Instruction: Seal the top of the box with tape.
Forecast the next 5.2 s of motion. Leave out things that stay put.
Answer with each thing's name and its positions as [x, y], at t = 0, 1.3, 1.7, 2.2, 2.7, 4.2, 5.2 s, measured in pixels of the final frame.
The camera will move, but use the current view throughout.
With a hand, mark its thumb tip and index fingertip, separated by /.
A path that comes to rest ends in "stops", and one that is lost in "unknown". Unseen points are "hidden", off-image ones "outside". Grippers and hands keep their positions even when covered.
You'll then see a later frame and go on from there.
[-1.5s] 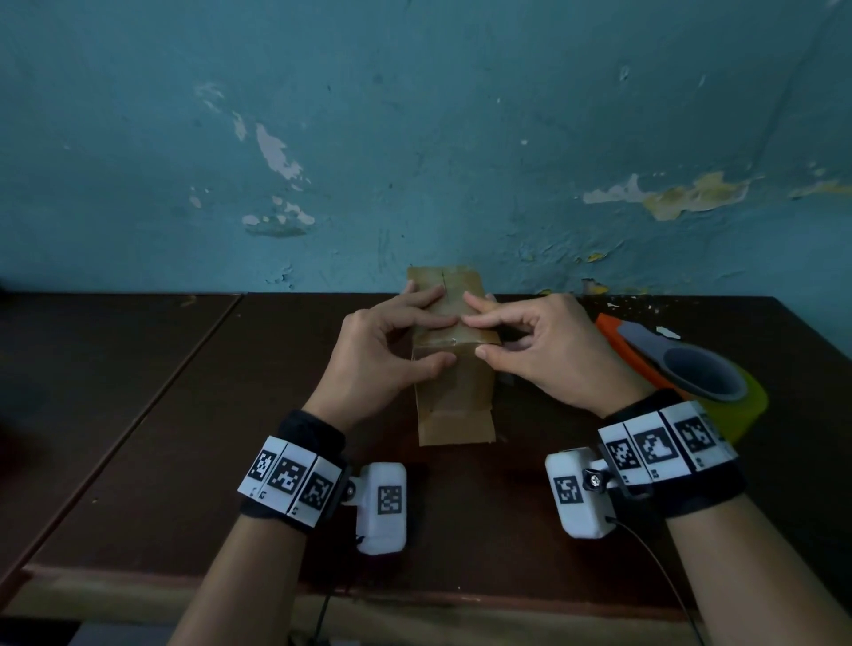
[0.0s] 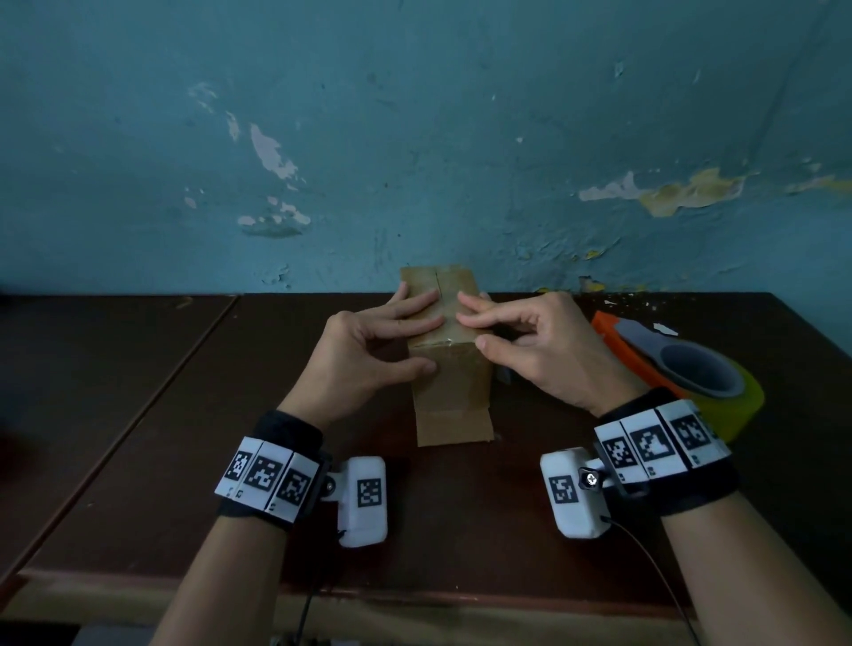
left hand: [431, 371]/[436, 317] [426, 376]/[436, 317] [426, 376]/[436, 316] [430, 371]/[438, 312] [429, 372]/[437, 313] [439, 352]/[438, 314] [432, 358]/[438, 316]
right hand: [478, 342]/[460, 314] [484, 365]/[466, 315] [480, 377]/[464, 319] [478, 385]/[463, 286] [466, 358]/[464, 285] [455, 357]/[467, 286] [468, 351]/[468, 287]

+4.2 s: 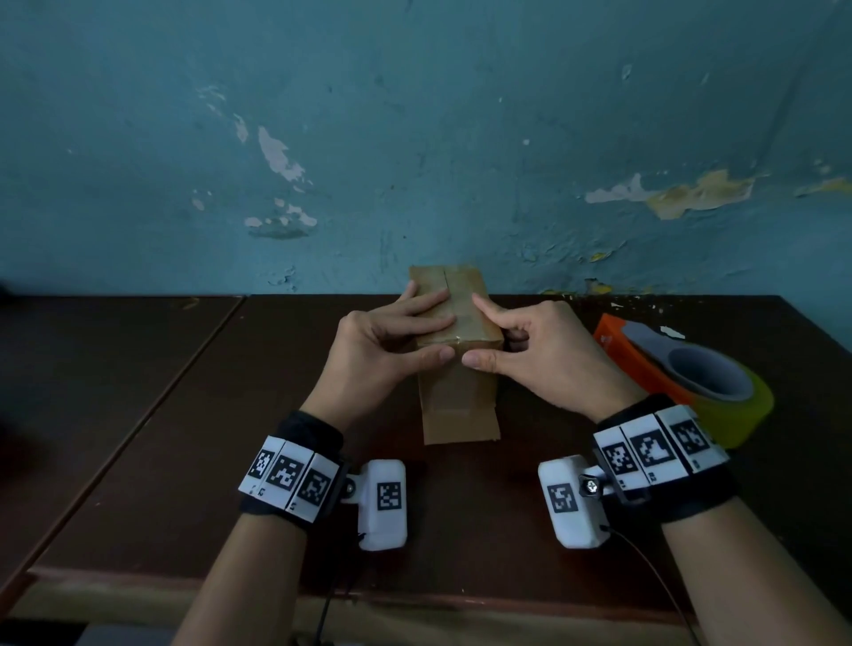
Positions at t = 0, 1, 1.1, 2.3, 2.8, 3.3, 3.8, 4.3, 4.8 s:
small brown cardboard box: [455, 345] [455, 347] [455, 347] [456, 335] [480, 361] [477, 353] [468, 343] [470, 354] [478, 369]
left hand: [445, 354]/[445, 316] [438, 361]/[444, 318] [440, 362]/[443, 319] [439, 356]/[426, 300] [420, 373]/[440, 299] [432, 344]/[402, 284] [392, 295]/[403, 339] [385, 312]/[399, 334] [355, 273]/[391, 330]
right hand: [461, 360]/[473, 289] [474, 353]/[475, 290] [470, 353]/[473, 290] [524, 286]/[509, 291] [581, 248]/[558, 272] [532, 300]/[533, 257] [530, 373]/[516, 254] [522, 310]/[509, 301] [520, 301]/[565, 342]

